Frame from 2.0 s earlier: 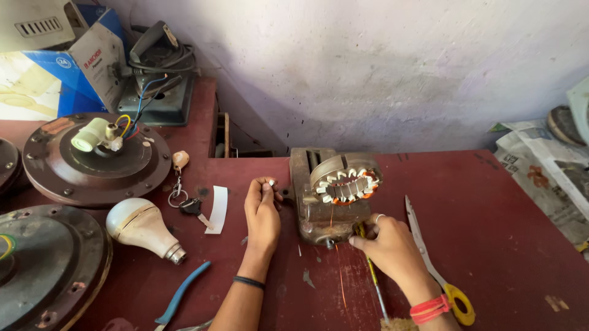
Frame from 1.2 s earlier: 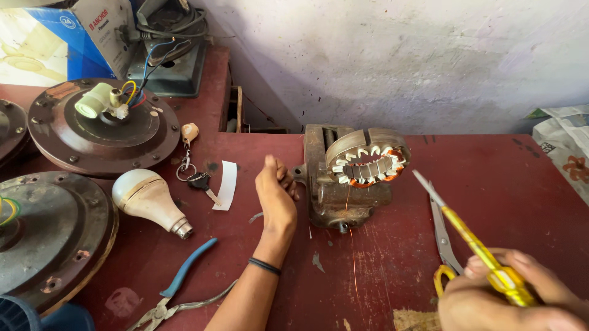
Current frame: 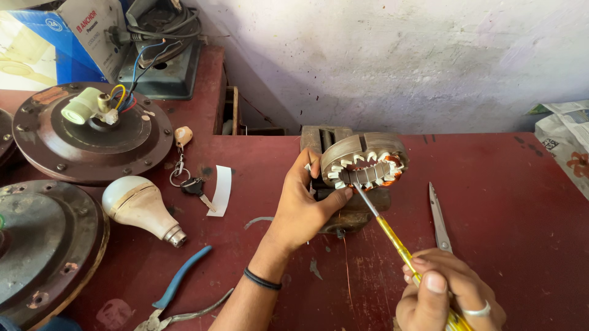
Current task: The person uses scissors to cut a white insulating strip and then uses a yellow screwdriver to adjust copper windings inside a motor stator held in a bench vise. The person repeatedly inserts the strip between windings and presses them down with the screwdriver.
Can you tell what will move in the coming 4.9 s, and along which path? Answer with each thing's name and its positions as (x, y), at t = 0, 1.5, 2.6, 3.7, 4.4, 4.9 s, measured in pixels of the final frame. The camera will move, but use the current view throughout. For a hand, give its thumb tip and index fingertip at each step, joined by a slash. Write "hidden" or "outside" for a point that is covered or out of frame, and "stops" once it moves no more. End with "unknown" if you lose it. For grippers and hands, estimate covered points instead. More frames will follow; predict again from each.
yellow screwdriver: (405, 255) (400, 256) (371, 244) (375, 245) (370, 258) (393, 257)
right hand: (439, 265)/(424, 265) (430, 260)/(416, 267) (380, 253)/(378, 255) (368, 251)/(381, 256) (357, 240)/(371, 259) (397, 269)/(409, 278)

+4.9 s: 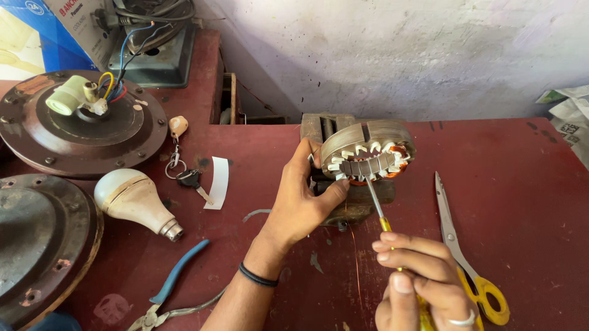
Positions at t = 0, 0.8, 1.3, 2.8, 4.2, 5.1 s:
yellow screwdriver: (398, 256) (393, 255) (404, 260) (410, 254) (494, 254) (407, 239)
left hand: (343, 184)/(318, 169) (353, 186)/(325, 169) (355, 184)/(319, 172) (361, 185)/(322, 164) (366, 182)/(326, 164) (313, 152)/(337, 174)
right hand: (402, 268)/(414, 279) (393, 256)/(404, 280) (414, 263)/(421, 280) (417, 256)/(430, 274) (515, 236)/(505, 253) (396, 208)/(409, 191)

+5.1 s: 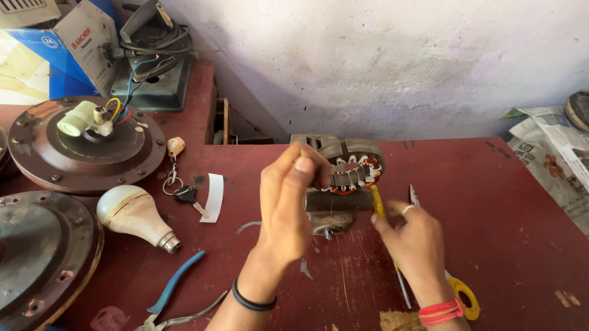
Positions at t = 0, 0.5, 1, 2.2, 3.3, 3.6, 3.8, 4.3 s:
left hand: (303, 159)/(323, 178) (407, 229)/(432, 225) (390, 220)/(407, 189) (323, 191)/(330, 165) (330, 189)/(328, 169) (324, 190)/(329, 168) stops
right hand: (378, 213)/(389, 198) (408, 232)/(396, 217) (406, 225)/(401, 213) (344, 200)/(347, 189) (342, 201)/(344, 190) (339, 198)/(343, 187) (335, 199)/(338, 188) (340, 196)/(344, 185)

